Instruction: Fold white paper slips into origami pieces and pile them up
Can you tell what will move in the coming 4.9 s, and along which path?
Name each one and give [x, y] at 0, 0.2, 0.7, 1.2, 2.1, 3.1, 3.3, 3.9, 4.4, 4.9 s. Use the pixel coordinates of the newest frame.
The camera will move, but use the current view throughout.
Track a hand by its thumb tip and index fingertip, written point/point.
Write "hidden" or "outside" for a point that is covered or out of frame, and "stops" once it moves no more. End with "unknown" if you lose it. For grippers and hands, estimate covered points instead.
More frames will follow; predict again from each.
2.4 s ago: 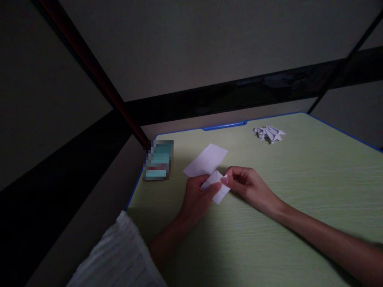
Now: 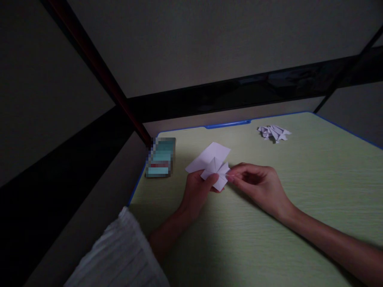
white folded origami paper: [217, 173] [217, 174] [219, 175] [219, 179] [216, 178] [217, 178] [217, 178] [218, 180] [219, 179] [223, 182]
left hand: [221, 174]/[222, 177] [224, 177]/[223, 180] [221, 175]/[223, 181] [226, 178]/[227, 181] [224, 176]/[225, 179] [224, 176]/[226, 178] [224, 176]/[226, 179] [224, 181]/[225, 185] [226, 180]/[225, 184] [227, 183]/[226, 190]
right hand: [227, 179]/[227, 178] [227, 181]/[227, 178] [234, 180]/[226, 183] [238, 187]/[225, 189] [228, 178]/[234, 189] [231, 180]/[232, 186] [231, 181]/[232, 187] [227, 182]/[233, 187] [228, 182]/[233, 190] [226, 189]/[233, 193]

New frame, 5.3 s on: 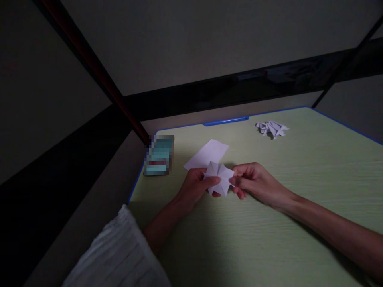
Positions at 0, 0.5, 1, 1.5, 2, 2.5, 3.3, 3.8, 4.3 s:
white folded origami paper: [219, 178] [219, 176] [224, 170] [224, 176] [225, 176] [223, 175] [225, 177] stops
left hand: [223, 178]/[222, 184] [225, 176]/[223, 182] [219, 174]/[220, 173] [208, 185]/[228, 176] [213, 188]/[230, 182] [214, 184]/[227, 186] [222, 181]/[224, 185] stops
right hand: [228, 182]/[235, 190] [226, 185]/[233, 182] [229, 169]/[237, 173] [233, 184]/[227, 185] [234, 189]/[228, 188] [230, 185]/[228, 186] [229, 179]/[233, 185] [231, 179]/[230, 184] [231, 180]/[230, 184]

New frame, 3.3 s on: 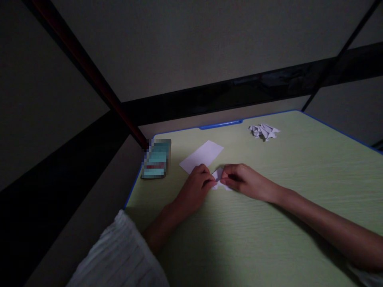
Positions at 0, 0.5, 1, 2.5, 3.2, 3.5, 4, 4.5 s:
white folded origami paper: [219, 179] [220, 181] [219, 182] [216, 186] [217, 185] [217, 187] [217, 185] [222, 187]
left hand: [216, 183]/[218, 187] [215, 182]/[217, 187] [214, 183]/[216, 186] [205, 194]/[217, 200] [208, 197]/[216, 200] [208, 197]/[215, 200] [208, 195]/[222, 197] [214, 198]/[219, 202]
right hand: [223, 181]/[227, 187] [224, 181]/[224, 186] [224, 181]/[224, 186] [221, 193]/[223, 201] [222, 188]/[223, 195] [225, 189]/[223, 194] [224, 188]/[222, 194] [227, 185]/[225, 190]

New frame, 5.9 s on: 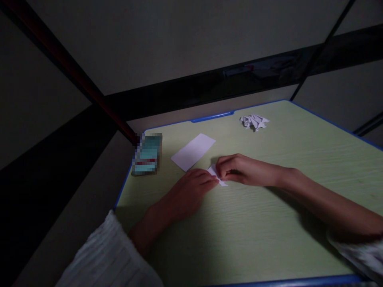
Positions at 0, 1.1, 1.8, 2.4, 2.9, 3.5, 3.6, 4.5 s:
left hand: [207, 190]/[223, 186] [201, 186]/[214, 191] [203, 186]/[214, 192] [206, 186]/[215, 191] [200, 179]/[211, 186] [212, 181]/[214, 182] stops
right hand: [222, 179]/[226, 187] [220, 182]/[226, 186] [218, 181]/[225, 183] [219, 180]/[225, 184] [220, 176]/[223, 178] [218, 176]/[220, 176] [219, 176]/[219, 179] [221, 177]/[218, 182]

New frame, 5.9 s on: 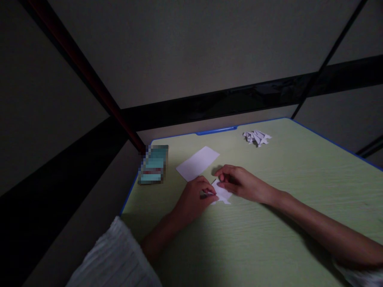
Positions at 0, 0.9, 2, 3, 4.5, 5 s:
white folded origami paper: [221, 191] [224, 199] [220, 196] [219, 195] [222, 196] [223, 197]
left hand: [217, 197]/[218, 198] [213, 196]/[211, 188] [213, 190]/[212, 193] [208, 188]/[210, 192] [214, 196]/[220, 190] [215, 195]/[221, 200]
right hand: [221, 184]/[216, 183] [228, 188]/[228, 183] [217, 204]/[218, 187] [216, 204]/[217, 185] [222, 186]/[220, 189] [223, 186]/[224, 193]

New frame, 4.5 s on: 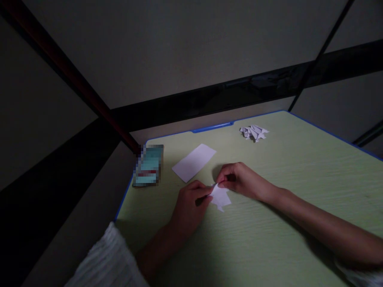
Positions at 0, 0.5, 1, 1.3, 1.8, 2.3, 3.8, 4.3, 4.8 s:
left hand: [211, 197]/[218, 190] [213, 196]/[219, 200] [215, 199]/[221, 201] [214, 198]/[220, 200] [213, 198]/[221, 199] [215, 198]/[222, 199] [212, 196]/[218, 194] [209, 199]/[215, 196] [211, 203]/[218, 199]
right hand: [219, 185]/[218, 189] [220, 186]/[222, 193] [223, 186]/[225, 189] [224, 186]/[220, 189] [229, 184]/[224, 192] [232, 183]/[218, 192] [225, 201]/[217, 205] [229, 199]/[219, 206] [230, 198]/[218, 204]

